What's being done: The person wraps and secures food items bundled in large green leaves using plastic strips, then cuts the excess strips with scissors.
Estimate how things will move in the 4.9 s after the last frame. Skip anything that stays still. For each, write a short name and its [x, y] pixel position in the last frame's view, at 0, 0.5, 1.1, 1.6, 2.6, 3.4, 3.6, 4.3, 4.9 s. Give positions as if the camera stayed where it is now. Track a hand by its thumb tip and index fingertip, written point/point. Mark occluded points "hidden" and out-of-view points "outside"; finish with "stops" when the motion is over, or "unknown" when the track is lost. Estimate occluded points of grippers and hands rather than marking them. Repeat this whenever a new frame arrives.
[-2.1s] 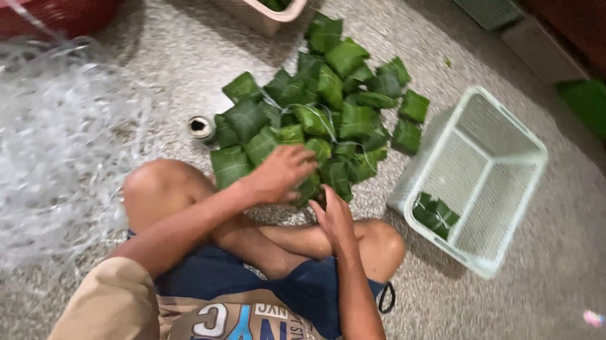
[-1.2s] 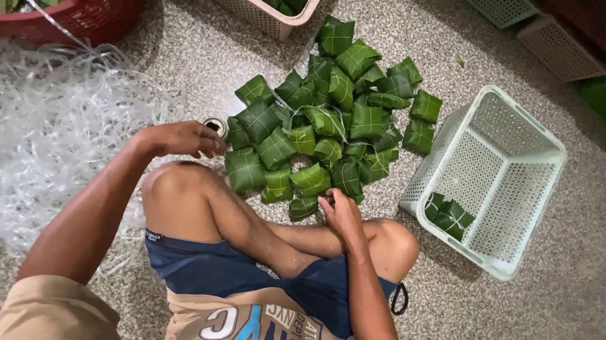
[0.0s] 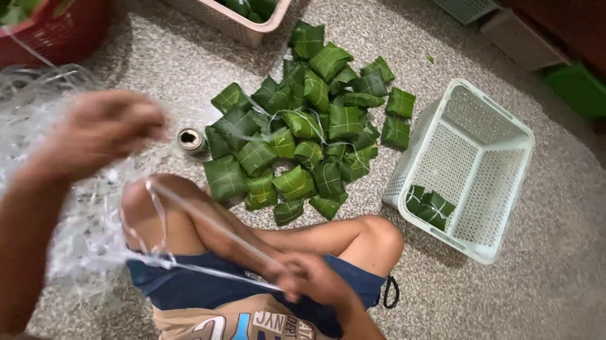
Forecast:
green leaf-wrapped bundle: [289, 212] [289, 212] [289, 212] [289, 212] [305, 213] [295, 186] [293, 188] [298, 191] [297, 202]
translucent plastic strip: [227, 236] [282, 287] [381, 306] [362, 298] [330, 191] [330, 183] [331, 178] [335, 184] [344, 195]
left hand: [147, 108]/[152, 122] [106, 140]/[122, 114] [221, 253]/[215, 256] unknown
right hand: [289, 283]/[275, 266] outside outside [526, 338]/[527, 324] [334, 201]/[321, 201] [305, 195]/[309, 190] [304, 189]/[311, 184] [303, 201]/[313, 184] [293, 213]/[299, 200]

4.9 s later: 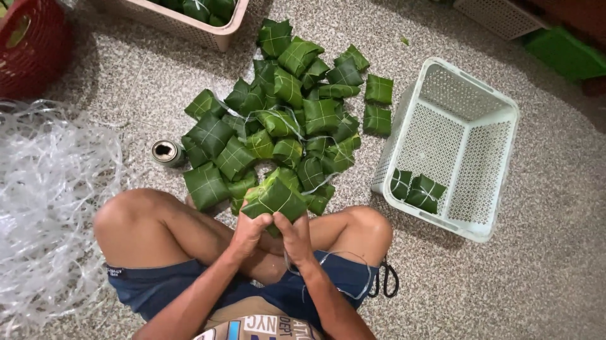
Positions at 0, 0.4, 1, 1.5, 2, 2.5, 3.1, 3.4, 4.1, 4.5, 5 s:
green leaf-wrapped bundle: [276, 199] [250, 228] [258, 178] [240, 152] [227, 151] [251, 160] [280, 200] [267, 174] [311, 204] [301, 214] [312, 205]
translucent plastic strip: [320, 186] [310, 190] [291, 228] [265, 233] [246, 221] [259, 207] [283, 170] [261, 179] [292, 186] stops
left hand: [277, 217]/[264, 189] [237, 220]/[257, 208] [253, 179]/[252, 161] [232, 154]/[231, 132] [216, 152]/[224, 123] [262, 170]/[244, 135] [276, 212]/[281, 169] [256, 151]/[262, 148] [299, 167]/[302, 170] [287, 176]/[289, 179] [282, 171]/[283, 173]
right hand: [269, 211]/[276, 196] [297, 244]/[290, 247] [308, 266]/[308, 248] [286, 315]/[290, 321] [275, 252]/[289, 216] [261, 229]/[255, 231] [287, 169]/[291, 166] [275, 198]/[278, 183] [292, 229]/[317, 201] [283, 234]/[310, 228] [289, 224]/[318, 213]

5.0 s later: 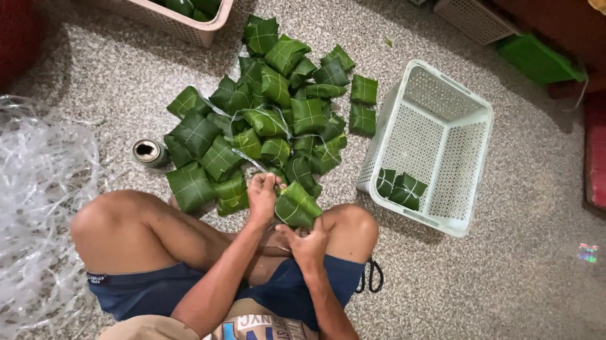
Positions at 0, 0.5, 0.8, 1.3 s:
green leaf-wrapped bundle: [297, 207] [302, 210] [293, 196] [298, 191]
translucent plastic strip: [275, 186] [292, 179] [288, 194] [283, 190]
left hand: [268, 172]/[269, 175] [297, 179]/[302, 184] [281, 167]/[284, 172] [272, 174]/[276, 176]
right hand: [275, 226]/[304, 215] [293, 227]/[312, 216] [314, 204]/[312, 205] [290, 221]/[297, 218]

